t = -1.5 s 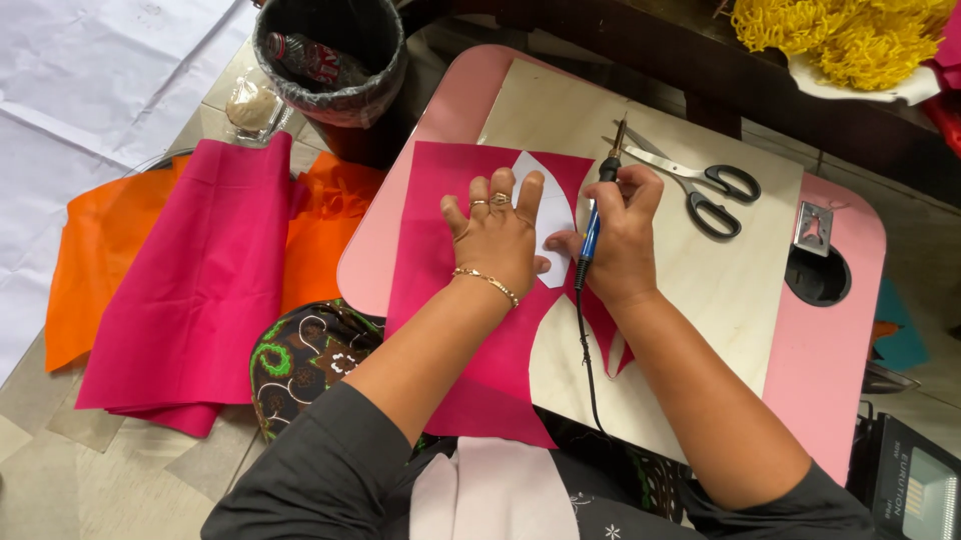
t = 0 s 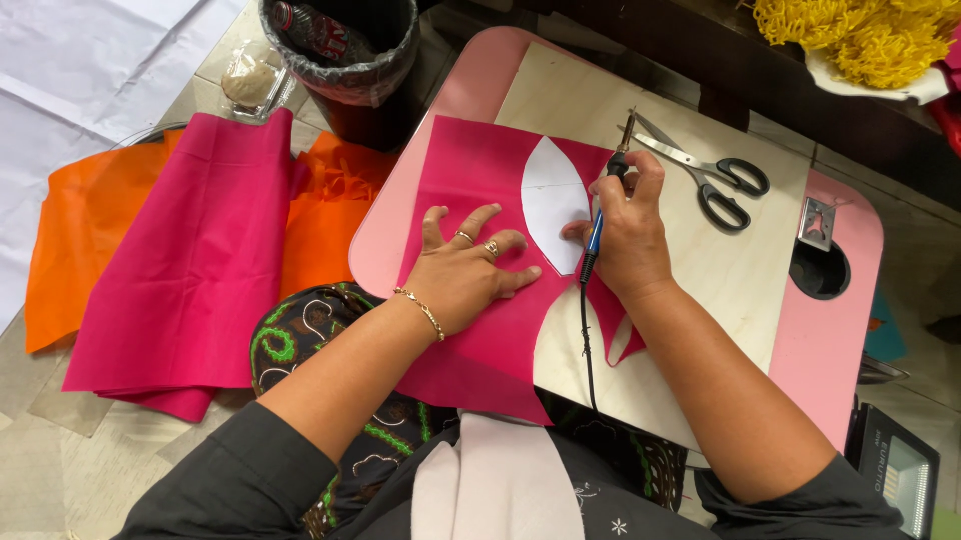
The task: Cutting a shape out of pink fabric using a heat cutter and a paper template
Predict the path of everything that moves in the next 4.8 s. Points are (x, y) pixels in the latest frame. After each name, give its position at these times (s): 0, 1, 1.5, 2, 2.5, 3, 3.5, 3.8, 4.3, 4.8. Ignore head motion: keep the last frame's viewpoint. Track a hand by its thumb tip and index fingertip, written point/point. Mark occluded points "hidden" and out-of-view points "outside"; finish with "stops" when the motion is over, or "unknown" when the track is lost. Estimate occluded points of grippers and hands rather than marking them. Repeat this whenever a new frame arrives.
blue and black heat cutter: (605, 197) (606, 198) (623, 197) (571, 289) (549, 263) (548, 259) (549, 260) (552, 265) (558, 269) (561, 272)
left hand: (506, 295)/(530, 278) (537, 248)/(536, 207) (543, 223)/(544, 186) (530, 206)/(543, 185) (526, 201)/(544, 179) (528, 202)/(547, 179) (536, 180)/(554, 173) (527, 198)/(546, 179) (523, 190)/(545, 182) (523, 186)/(546, 181)
right hand: (561, 227)/(599, 193) (560, 225)/(601, 193) (571, 221)/(613, 194) (555, 287)/(567, 282) (542, 255)/(548, 251) (538, 253)/(544, 247) (537, 245)/(544, 253) (541, 259)/(548, 253) (548, 263)/(555, 260) (551, 265)/(558, 259)

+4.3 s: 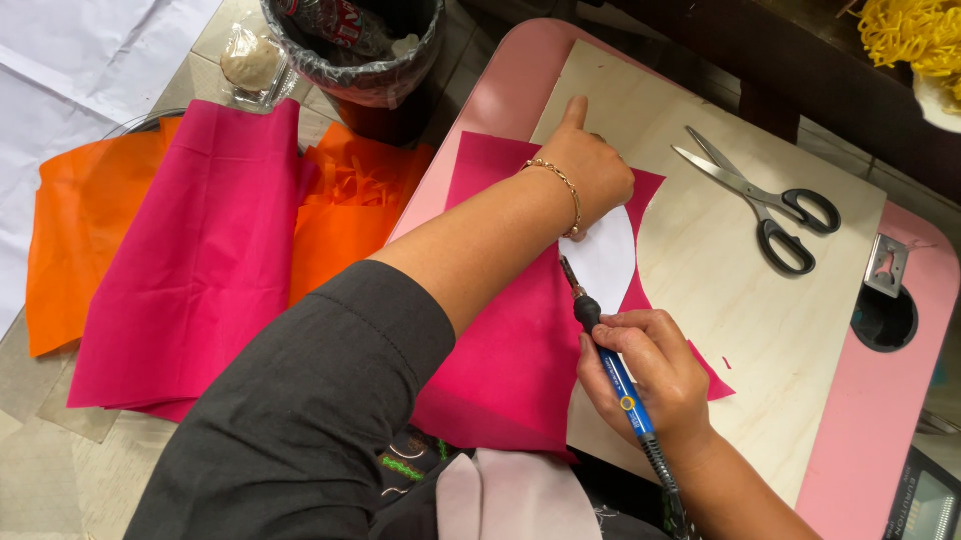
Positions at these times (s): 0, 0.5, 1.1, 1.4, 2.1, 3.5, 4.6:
blue and black heat cutter: (602, 345) (606, 349) (613, 357) (616, 363) (625, 374) (641, 392) (660, 389)
left hand: (558, 221)/(584, 212) (558, 217)/(584, 212) (554, 209)/(584, 214) (553, 208)/(581, 214) (554, 213)/(581, 214) (550, 211)/(578, 216) (563, 252)/(580, 213)
right hand: (591, 334)/(600, 335) (594, 338)/(605, 336) (596, 347)/(607, 347) (595, 354)/(610, 352) (607, 362)/(618, 365) (623, 382)/(637, 383) (642, 383)/(663, 384)

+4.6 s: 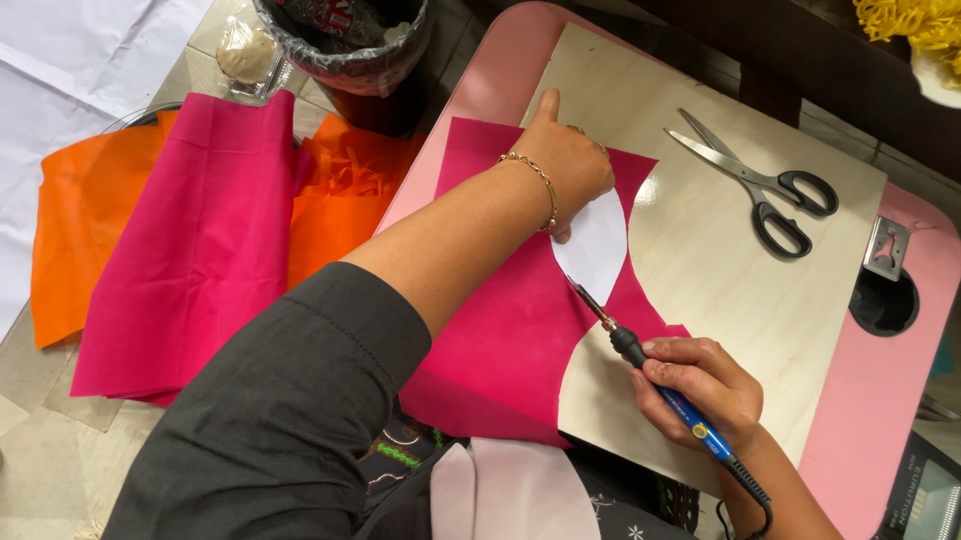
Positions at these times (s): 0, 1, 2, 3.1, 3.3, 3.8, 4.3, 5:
blue and black heat cutter: (650, 374) (648, 372) (657, 382) (656, 231) (648, 229) (642, 235) (642, 234) (667, 157)
left hand: (556, 239)/(572, 200) (554, 239)/(573, 201) (551, 237)/(570, 201) (555, 212)/(566, 149) (586, 331)/(579, 277) (558, 368)/(564, 294) (575, 368)/(563, 297) (590, 295)/(574, 223)
right hand: (633, 368)/(653, 369) (630, 368)/(650, 370) (638, 377)/(660, 381) (584, 250)/(648, 225) (575, 255)/(638, 222) (577, 259)/(634, 223) (577, 261)/(634, 226) (596, 181)/(657, 148)

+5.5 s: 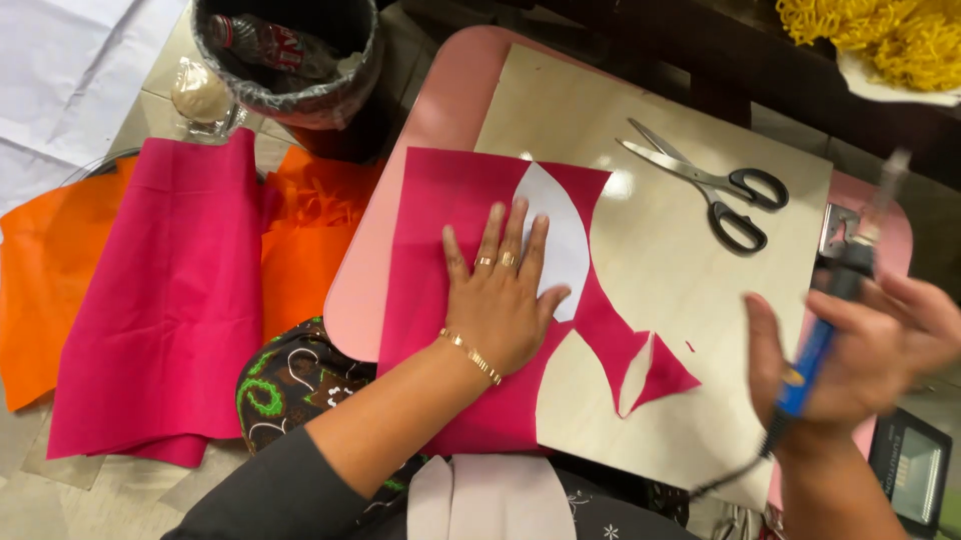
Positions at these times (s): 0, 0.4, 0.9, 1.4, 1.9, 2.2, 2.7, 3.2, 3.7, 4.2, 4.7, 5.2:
blue and black heat cutter: (833, 307) (943, 455) outside outside (828, 249) (694, 193) (613, 194) (586, 195) (587, 199) (593, 195) stops
pink fabric sheet with curved cutouts: (480, 303) (489, 312) (462, 340) (440, 340) (433, 309) stops
white petal-shaped paper template: (553, 240) (558, 245) (553, 324) (533, 325) (527, 311) stops
left hand: (564, 286)/(542, 217) (579, 260)/(563, 201) (565, 348)/(576, 283) (585, 393)/(587, 317) (610, 378)/(558, 290) (612, 384)/(555, 288) (612, 385)/(552, 285) (612, 387)/(552, 286) (612, 386)/(553, 289) stops
right hand: (755, 300)/(818, 298) (840, 424)/(918, 443) outside (867, 495)/(947, 490) (832, 252)/(816, 233) (681, 190)/(687, 197) (597, 196)/(611, 200) (566, 202)/(590, 206) (565, 207)/(576, 210) (573, 200)/(587, 206) stops

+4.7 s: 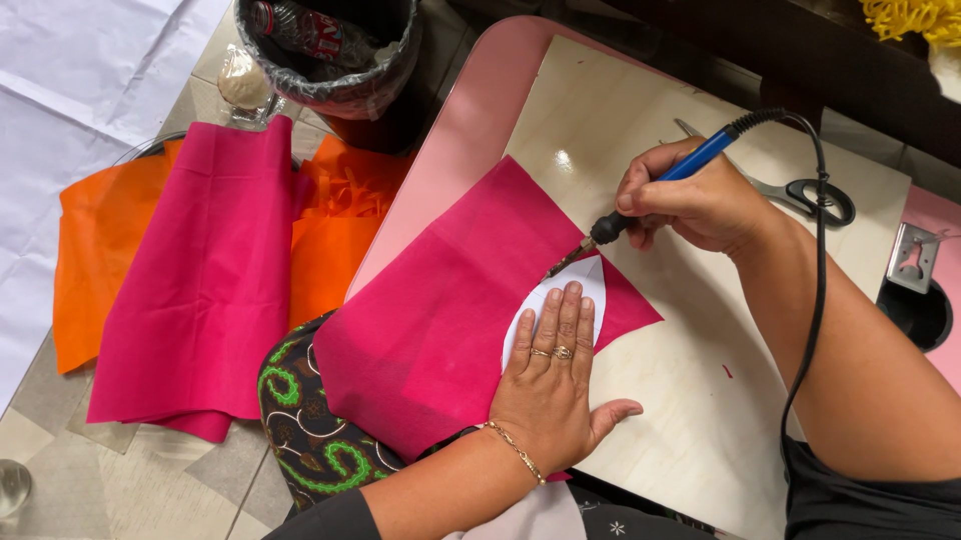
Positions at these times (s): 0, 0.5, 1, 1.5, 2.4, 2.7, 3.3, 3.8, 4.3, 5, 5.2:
blue and black heat cutter: (643, 199) (641, 201) (653, 198) (667, 194) (690, 194) (701, 193) (714, 193) (719, 190) stops
left hand: (643, 407)/(589, 301) (643, 407)/(590, 302) (646, 407)/(589, 301) (657, 400)/(590, 297) (651, 384)/(595, 286) (654, 387)/(594, 289) (653, 381)/(597, 284) (651, 376)/(599, 281) stops
right hand: (619, 204)/(632, 208) (617, 207)/(632, 209) (629, 203)/(641, 207) (640, 197)/(652, 205) (658, 195)/(670, 206) (668, 200)/(679, 199) (676, 198)/(688, 200) (680, 197)/(696, 199) (685, 197)/(700, 200) stops

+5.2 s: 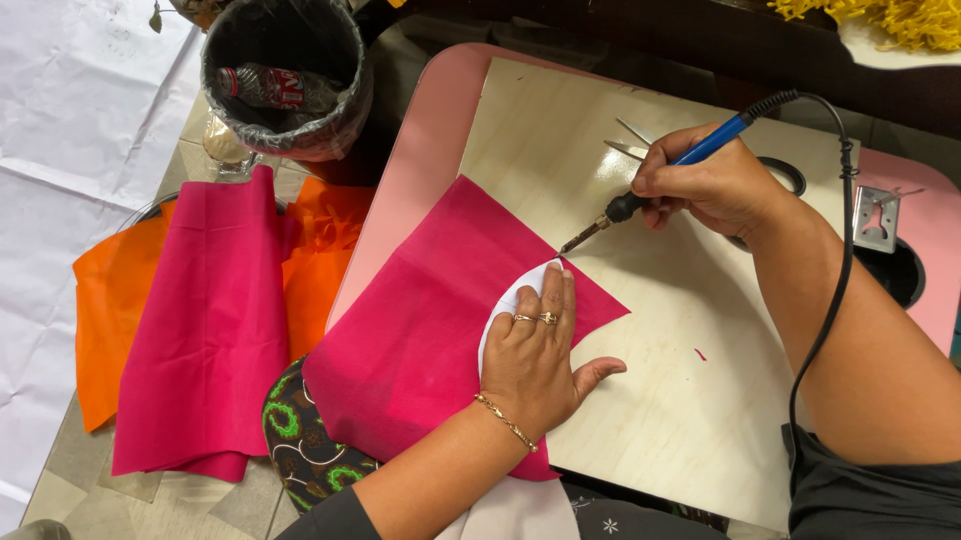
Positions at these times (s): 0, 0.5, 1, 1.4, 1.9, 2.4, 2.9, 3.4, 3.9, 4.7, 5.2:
blue and black heat cutter: (656, 180) (659, 177) (665, 176) (668, 176) (943, 312) (948, 319) (904, 290) (906, 282) stops
left hand: (623, 369)/(564, 278) (622, 369)/(564, 278) (623, 369)/(564, 278) (623, 368)/(563, 278) (616, 354)/(564, 274) (589, 343)/(565, 279) (564, 333)/(562, 281) (535, 331)/(563, 282) (498, 278)/(516, 249) (474, 218)/(437, 209) (403, 194)/(387, 194)
right hand: (632, 189)/(647, 188) (635, 188)/(649, 187) (640, 187)/(652, 186) (643, 184)/(658, 186) (900, 298)/(930, 294) (957, 311)/(937, 300) (930, 283)/(894, 286) (792, 311)/(792, 286) (544, 340)/(553, 309) (547, 332)/(534, 295) (546, 334)/(533, 297)

